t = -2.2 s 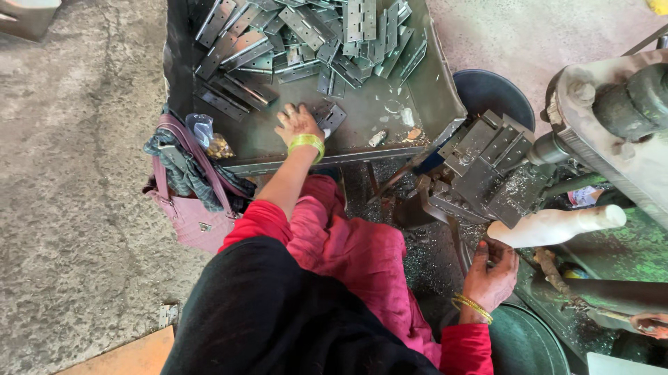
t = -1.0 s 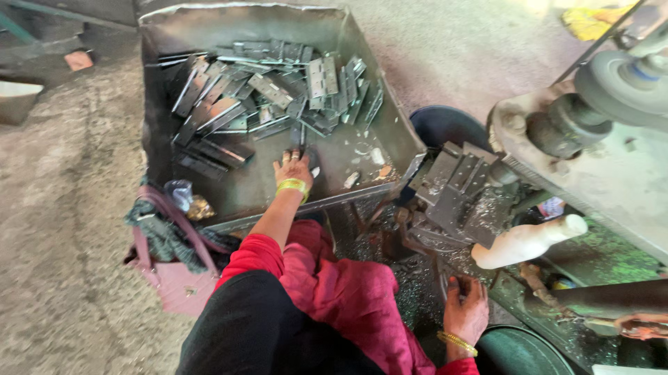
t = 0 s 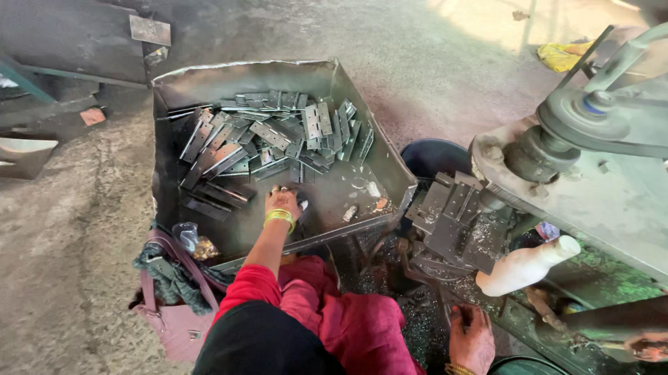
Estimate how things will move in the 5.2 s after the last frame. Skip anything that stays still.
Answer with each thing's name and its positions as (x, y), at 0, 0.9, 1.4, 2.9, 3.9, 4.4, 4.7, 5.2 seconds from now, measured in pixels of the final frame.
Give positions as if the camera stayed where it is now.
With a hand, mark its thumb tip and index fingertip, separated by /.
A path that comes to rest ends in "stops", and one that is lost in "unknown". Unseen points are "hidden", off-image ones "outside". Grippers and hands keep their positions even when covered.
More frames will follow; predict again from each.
metal feed lever: (434, 290) (432, 292) (439, 301) (426, 323) (431, 319) (435, 316) (456, 295) (458, 298)
steel butt hinge: (288, 194) (289, 187) (445, 239) (449, 217) (455, 202) (454, 201) (440, 244) (457, 216)
left hand: (304, 204)/(294, 193) (296, 209)/(291, 199) (440, 266)/(453, 251) (439, 250)/(439, 243) (449, 230)/(449, 220) (450, 230)/(452, 216) (427, 265)/(434, 255) (451, 250)/(447, 249)
right hand: (455, 308)/(461, 309) (446, 314)/(455, 311) (438, 318)/(453, 310) (418, 340)/(428, 347) (425, 340)/(435, 346) (430, 334)/(447, 334) (472, 289)/(496, 281) (474, 292)/(488, 285)

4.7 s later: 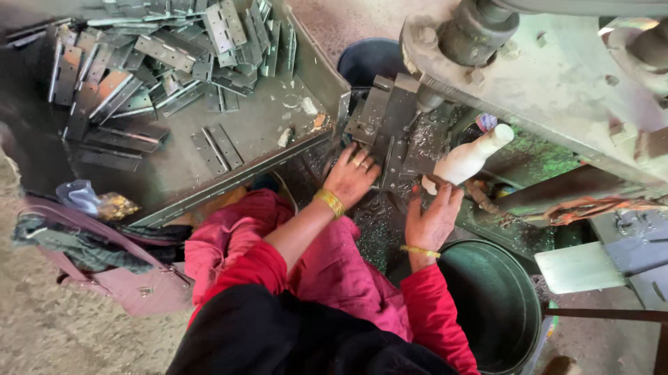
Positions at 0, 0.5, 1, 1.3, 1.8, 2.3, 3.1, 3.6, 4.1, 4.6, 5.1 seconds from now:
metal feed lever: (400, 198) (403, 201) (383, 227) (389, 219) (391, 217) (386, 223) (386, 227) (391, 191) (392, 186) stops
steel butt hinge: (384, 151) (399, 118) (394, 130) (391, 133) (397, 117) (400, 116) (365, 108) hidden hidden hidden hidden
left hand: (373, 174)/(379, 162) (396, 155)/(392, 154) (389, 162)/(387, 160) (386, 164)/(385, 163) (384, 153)/(383, 141) (394, 148)/(392, 135) (389, 140)/(388, 129) (225, 135)/(214, 122) (225, 129)/(203, 126) (233, 130)/(211, 125) (238, 127)/(215, 124)
right hand: (414, 190)/(436, 177) (416, 192)/(429, 182) (379, 242)/(390, 241) (384, 236)/(392, 241) (386, 237)/(395, 242) (384, 240)/(389, 244) (380, 245)/(391, 244) (421, 175)/(428, 175) (416, 175)/(423, 178) stops

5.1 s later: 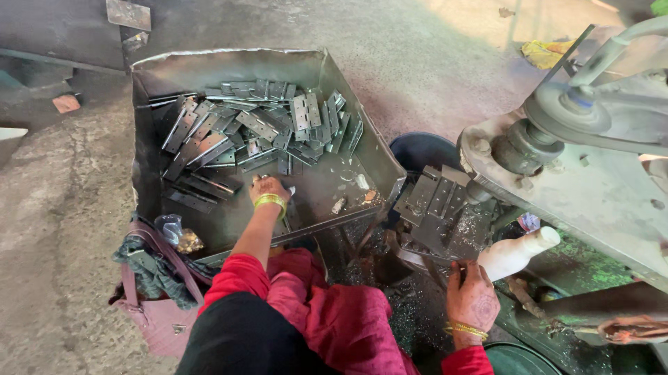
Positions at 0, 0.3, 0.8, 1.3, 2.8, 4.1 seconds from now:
metal feed lever: (430, 266) (429, 270) (431, 275) (430, 292) (415, 309) (413, 313)
steel butt hinge: (285, 208) (279, 210) (415, 220) (435, 223) (439, 209) (438, 197)
left hand: (294, 192)/(275, 186) (279, 198)/(272, 189) (397, 224)/(399, 207) (423, 255)/(421, 252) (418, 239)/(418, 228) (433, 218)/(430, 210)
right hand: (455, 264)/(463, 267) (453, 266)/(460, 268) (448, 273)/(455, 276) (434, 294)/(447, 289) (410, 324)/(421, 330) (403, 330)/(414, 337)

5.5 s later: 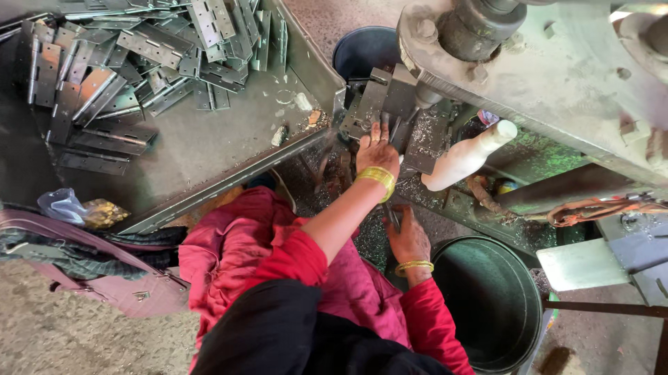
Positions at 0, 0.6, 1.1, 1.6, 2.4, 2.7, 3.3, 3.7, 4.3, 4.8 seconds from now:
metal feed lever: (389, 211) (386, 214) (380, 223) (380, 224) (391, 206) (397, 196) (405, 187) (408, 187) (397, 183) (393, 181)
steel butt hinge: (394, 127) (394, 120) (394, 122) (397, 110) hidden hidden hidden hidden hidden hidden
steel butt hinge: (94, 161) (94, 161) (94, 161) (94, 161) hidden hidden (209, 152) (216, 145) stops
steel butt hinge: (117, 139) (117, 139) (117, 139) (117, 139) hidden hidden (231, 130) (242, 123) stops
steel butt hinge: hidden hidden hidden hidden hidden hidden hidden (86, 122) (195, 113) (281, 87)
left hand: (382, 163)/(380, 158) (384, 148)/(382, 139) (381, 152)/(380, 149) (387, 144)/(387, 143) (369, 143)/(373, 131) (165, 129)/(140, 129) (220, 133)/(199, 128) (99, 105)/(81, 92) (182, 138)/(180, 133) (268, 106)/(263, 95)
right hand: (389, 221)/(398, 210) (383, 234)/(390, 237) (376, 239)/(384, 241) (378, 239)/(384, 240) (386, 238)/(389, 226) (425, 196)/(433, 193) (437, 187)/(440, 188) (438, 189)/(443, 187) (417, 180)/(425, 182) (407, 183)/(419, 181)

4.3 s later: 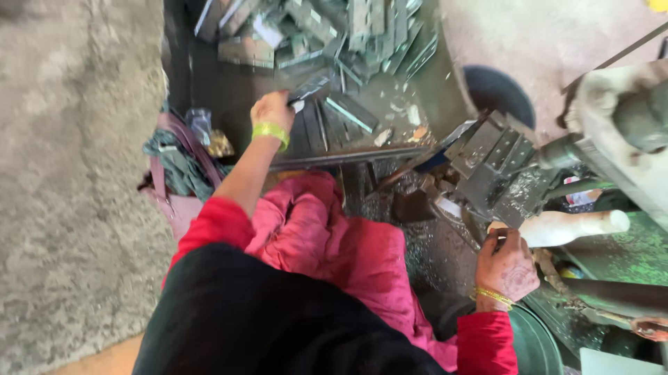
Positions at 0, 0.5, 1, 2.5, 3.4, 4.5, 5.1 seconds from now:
metal feed lever: (472, 226) (471, 222) (468, 222) (428, 253) (425, 255) (465, 242) (438, 248)
steel butt hinge: (310, 89) (395, 95) (481, 109) (487, 165) (498, 140) (477, 184) (486, 169)
left hand: (290, 106)/(289, 101) (377, 107)/(375, 95) (459, 139)/(479, 129) (475, 190)/(476, 169) (487, 166)/(489, 156) (461, 213)/(454, 203) (461, 188)/(458, 184)
right hand: (494, 231)/(501, 236) (485, 230)/(497, 233) (479, 236)/(487, 240) (418, 267)/(425, 273) (414, 270)/(420, 278) (474, 245)/(485, 241) (428, 265)/(437, 271)

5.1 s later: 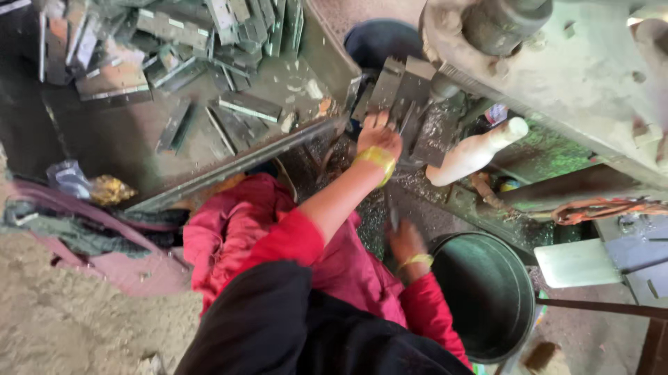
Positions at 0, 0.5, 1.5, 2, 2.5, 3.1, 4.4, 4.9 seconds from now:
metal feed lever: (390, 206) (393, 206) (389, 206) (399, 190) (396, 192) (381, 215) (386, 214) (396, 194)
steel butt hinge: (402, 117) (406, 105) (350, 110) hidden hidden hidden hidden hidden
steel butt hinge: (175, 125) (175, 125) (175, 125) (177, 109) (384, 122) (403, 109) (404, 89) (394, 133)
left hand: (386, 143)/(384, 139) (393, 132)/(394, 117) (345, 133)/(351, 121) (173, 110)/(169, 108) (376, 131)/(379, 119) (396, 142)/(389, 143) (401, 122)/(396, 113) (381, 159)/(383, 144)
right hand: (386, 226)/(397, 228) (387, 229)/(397, 230) (394, 221)/(405, 216) (419, 180)/(427, 176) (409, 187)/(418, 181) (376, 232)/(383, 230) (385, 229)/(393, 231) (410, 199)/(421, 190)

